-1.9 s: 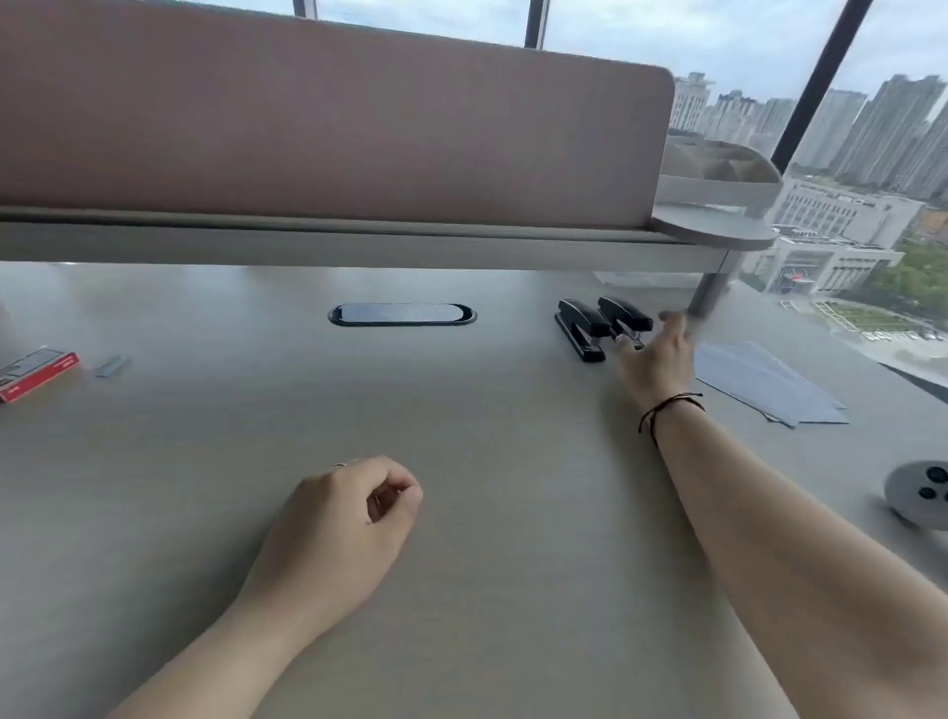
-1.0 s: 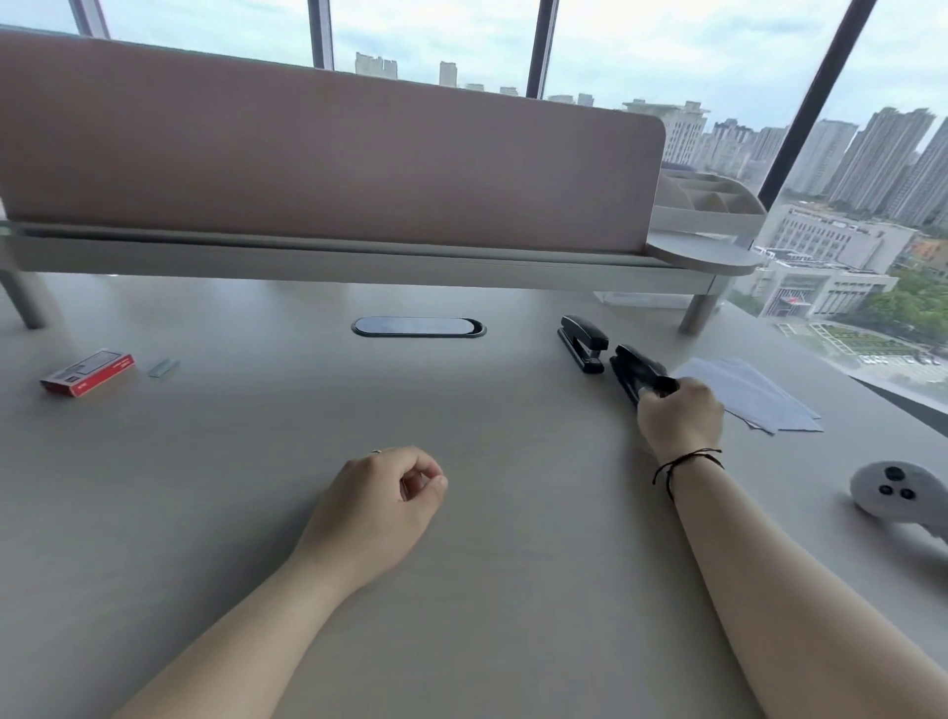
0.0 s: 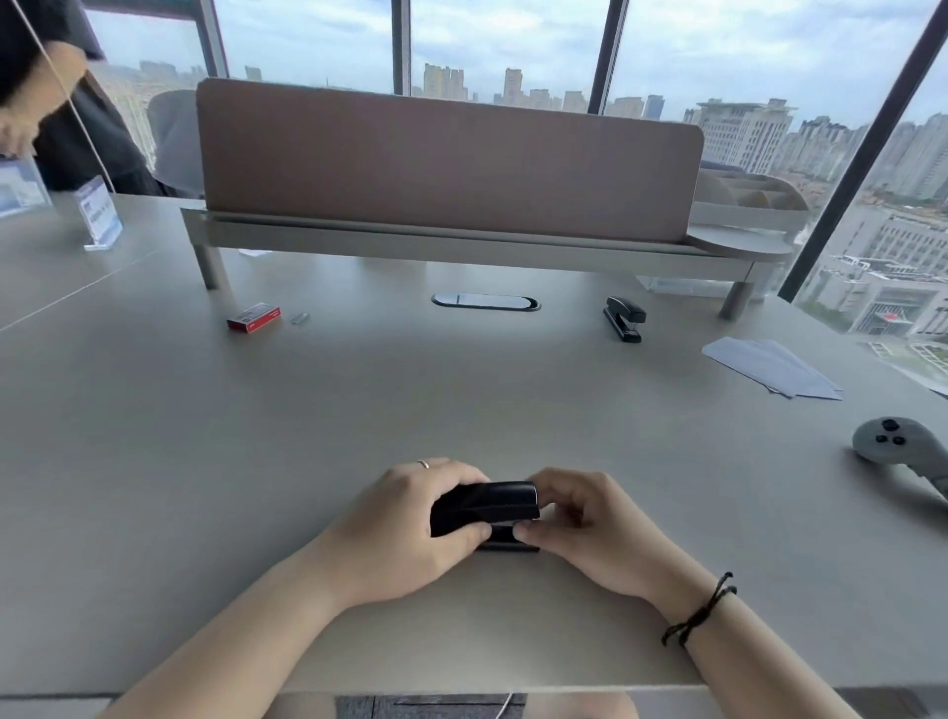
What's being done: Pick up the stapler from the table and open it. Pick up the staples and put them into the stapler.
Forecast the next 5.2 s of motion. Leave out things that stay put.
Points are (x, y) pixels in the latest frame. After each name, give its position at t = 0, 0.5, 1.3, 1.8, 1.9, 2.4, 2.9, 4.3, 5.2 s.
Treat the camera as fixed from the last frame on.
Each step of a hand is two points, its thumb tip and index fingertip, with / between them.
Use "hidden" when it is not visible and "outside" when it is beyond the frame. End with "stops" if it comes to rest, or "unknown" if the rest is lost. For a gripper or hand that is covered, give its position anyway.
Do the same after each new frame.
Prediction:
black stapler: (486, 513) (481, 533) (435, 532) (411, 541) (411, 541) (425, 549) stops
silver strip of staples: (299, 317) (299, 317) (299, 317) (299, 317) (299, 317) (299, 317) (299, 317) (348, 380) (493, 476)
left hand: (486, 525)/(495, 489) (499, 553)/(490, 514) (371, 499)/(374, 486) (330, 570)/(328, 532) (330, 568)/(328, 531) (341, 422)/(335, 433) (277, 347)/(289, 358) (332, 383)/(340, 364) (485, 480)/(487, 463)
right hand: (519, 526)/(513, 512) (507, 556)/(517, 543) (516, 551)/(521, 531) (515, 552)/(521, 535) (516, 553)/(520, 534) (465, 455)/(467, 447) (308, 351)/(328, 333) (339, 376)/(342, 387) (491, 493)/(495, 485)

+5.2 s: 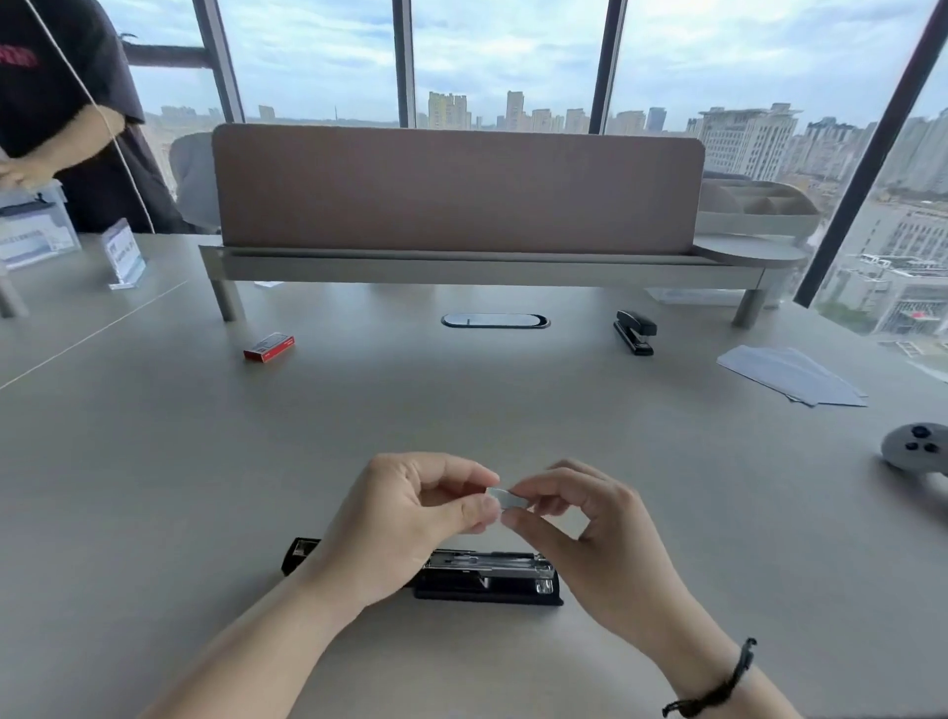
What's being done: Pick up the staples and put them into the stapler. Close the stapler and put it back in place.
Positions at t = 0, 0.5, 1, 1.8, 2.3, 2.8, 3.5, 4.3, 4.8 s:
black stapler: (444, 572) (444, 572) (444, 574) (453, 576) (466, 576) (454, 574) (481, 556) (493, 569) (495, 570)
silver strip of staples: (507, 500) (499, 557) (500, 562) (526, 562) hidden hidden hidden hidden hidden
left hand: (498, 505)/(499, 488) (489, 560)/(487, 554) (487, 569)/(490, 557) (516, 578)/(523, 559) (438, 595)/(449, 540) (399, 590)/(377, 545) (495, 570)/(493, 514) (503, 589)/(508, 545) (504, 587)/(512, 547)
right hand: (505, 517)/(509, 509) (500, 562)/(497, 553) (502, 574)/(499, 553) (502, 584)/(506, 565) (508, 584)/(509, 566) (503, 584)/(505, 572) (507, 590)/(521, 570) (524, 562)/(533, 542) (525, 563)/(529, 540)

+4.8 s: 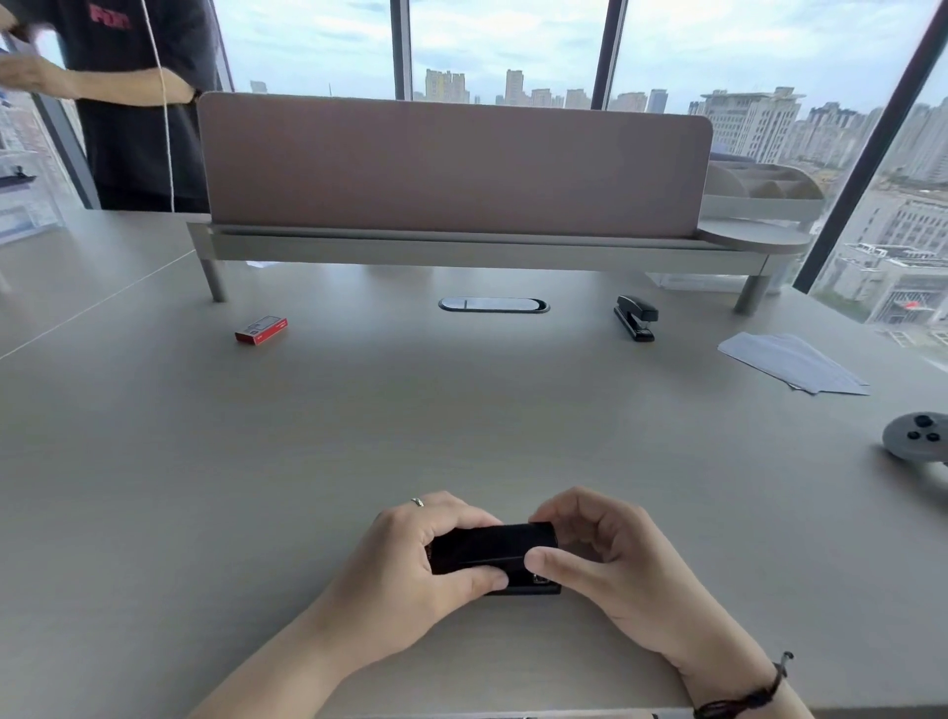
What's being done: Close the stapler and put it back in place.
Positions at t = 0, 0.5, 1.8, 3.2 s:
black stapler: (492, 556) (485, 554) (660, 387) (647, 314)
left hand: (503, 575)/(511, 535) (444, 552)/(491, 516) (660, 383)/(651, 359) (615, 327)/(602, 313)
right hand: (525, 551)/(528, 528) (511, 623)/(515, 525) (648, 421)/(656, 368) (630, 337)/(655, 341)

